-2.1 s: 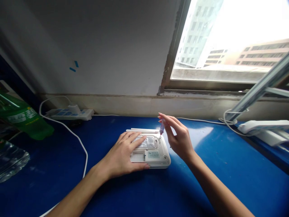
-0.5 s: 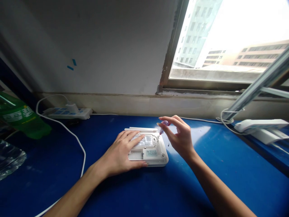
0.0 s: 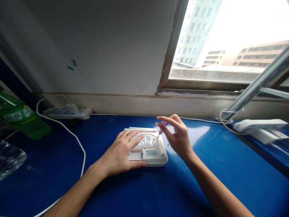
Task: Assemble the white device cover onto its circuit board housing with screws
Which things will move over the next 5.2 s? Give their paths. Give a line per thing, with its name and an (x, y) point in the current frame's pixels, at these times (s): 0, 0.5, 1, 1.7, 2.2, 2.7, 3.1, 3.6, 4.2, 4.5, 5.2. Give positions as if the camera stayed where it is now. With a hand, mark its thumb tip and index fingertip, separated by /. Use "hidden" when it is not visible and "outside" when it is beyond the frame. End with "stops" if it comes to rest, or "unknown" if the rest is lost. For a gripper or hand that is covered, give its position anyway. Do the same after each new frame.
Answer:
right hand: (160, 123)/(158, 117) (162, 124)/(157, 115) (161, 124)/(157, 115) (161, 125)/(159, 115) (160, 126)/(156, 116) (160, 126)/(157, 115) (160, 126)/(158, 116) (157, 127)/(157, 118) (157, 128)/(157, 118) stops

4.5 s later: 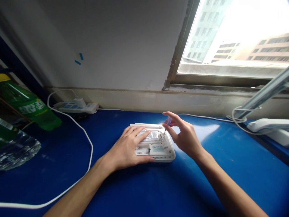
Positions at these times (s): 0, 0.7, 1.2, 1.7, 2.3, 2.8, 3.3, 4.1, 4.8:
small screwdriver with clear purple handle: (168, 124) (166, 124) (166, 125) (167, 125) (169, 126) (167, 125) (166, 125) (168, 124) (181, 126)
right hand: (165, 125)/(164, 113) (165, 126)/(163, 114) (165, 127)/(162, 116) (165, 126)/(164, 115) (165, 130)/(165, 117) (165, 128)/(163, 116) (163, 128)/(162, 116) (164, 127)/(166, 114) (175, 127)/(178, 117)

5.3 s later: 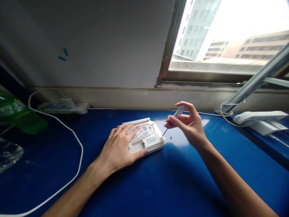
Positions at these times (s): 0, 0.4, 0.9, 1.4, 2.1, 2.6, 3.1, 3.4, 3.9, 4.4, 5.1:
small screwdriver with clear purple handle: (174, 118) (170, 121) (163, 125) (164, 127) (162, 128) (162, 129) (161, 129) (161, 129) (161, 128) (163, 127) (165, 129)
right hand: (170, 118)/(176, 106) (164, 124)/(168, 109) (159, 129)/(160, 114) (161, 127)/(160, 118) (165, 123)/(158, 113) (165, 124)/(157, 116) (163, 125)/(156, 115) (161, 126)/(155, 116) (164, 124)/(156, 116) (165, 123)/(157, 115) (163, 126)/(160, 121)

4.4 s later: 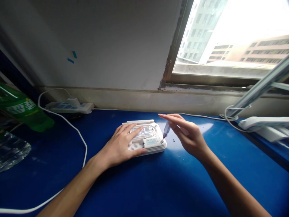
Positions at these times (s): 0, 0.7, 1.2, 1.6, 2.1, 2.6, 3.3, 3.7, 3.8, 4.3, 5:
right hand: (169, 125)/(161, 117) (166, 128)/(164, 123) (164, 130)/(162, 124) (165, 130)/(163, 124) (166, 130)/(162, 124) (163, 130)/(159, 125) (167, 129)/(159, 119) (168, 129)/(160, 119) (168, 129)/(160, 118) (165, 131)/(158, 120) (162, 133)/(160, 124)

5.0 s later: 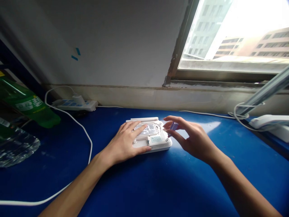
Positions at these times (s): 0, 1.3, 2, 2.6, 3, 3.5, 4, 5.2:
white plastic router: (149, 136) (149, 150) (146, 134) (145, 140) (148, 134) stops
small screwdriver with clear purple handle: (173, 129) (172, 122) (170, 128) (169, 122) (173, 128) (171, 131) (171, 129) hidden
left hand: (150, 149)/(146, 125) (152, 154)/(148, 131) (138, 129)/(141, 123) (152, 162)/(139, 134) (139, 153)/(143, 125) stops
right hand: (168, 131)/(165, 121) (168, 125)/(170, 117) (167, 132)/(165, 125) (165, 126)/(164, 115) (167, 131)/(166, 124) (174, 131)/(176, 136) (170, 133)/(176, 135) (175, 133)/(175, 137)

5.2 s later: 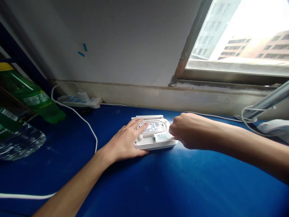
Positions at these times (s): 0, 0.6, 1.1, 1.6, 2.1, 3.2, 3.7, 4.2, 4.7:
small screwdriver with clear purple handle: hidden hidden hidden (181, 118) (199, 139) (184, 144) (184, 143) (177, 140) (173, 133)
small black screw: hidden hidden hidden (185, 140) (186, 140) (169, 146) (169, 146) hidden hidden
left hand: (145, 153)/(148, 123) (146, 153)/(148, 123) (146, 152)/(148, 123) (146, 150)/(150, 125) (157, 156)/(151, 125) (159, 154)/(159, 139) (159, 156)/(160, 141) (153, 157)/(154, 134) (153, 156)/(154, 132)
right hand: (181, 134)/(182, 138) (177, 133)/(177, 138) (177, 135)/(178, 140) (183, 120)/(176, 119) (199, 139)/(195, 141) (185, 144)/(179, 146) (182, 146)/(178, 147) (175, 141)/(174, 145) (169, 140)/(172, 124)

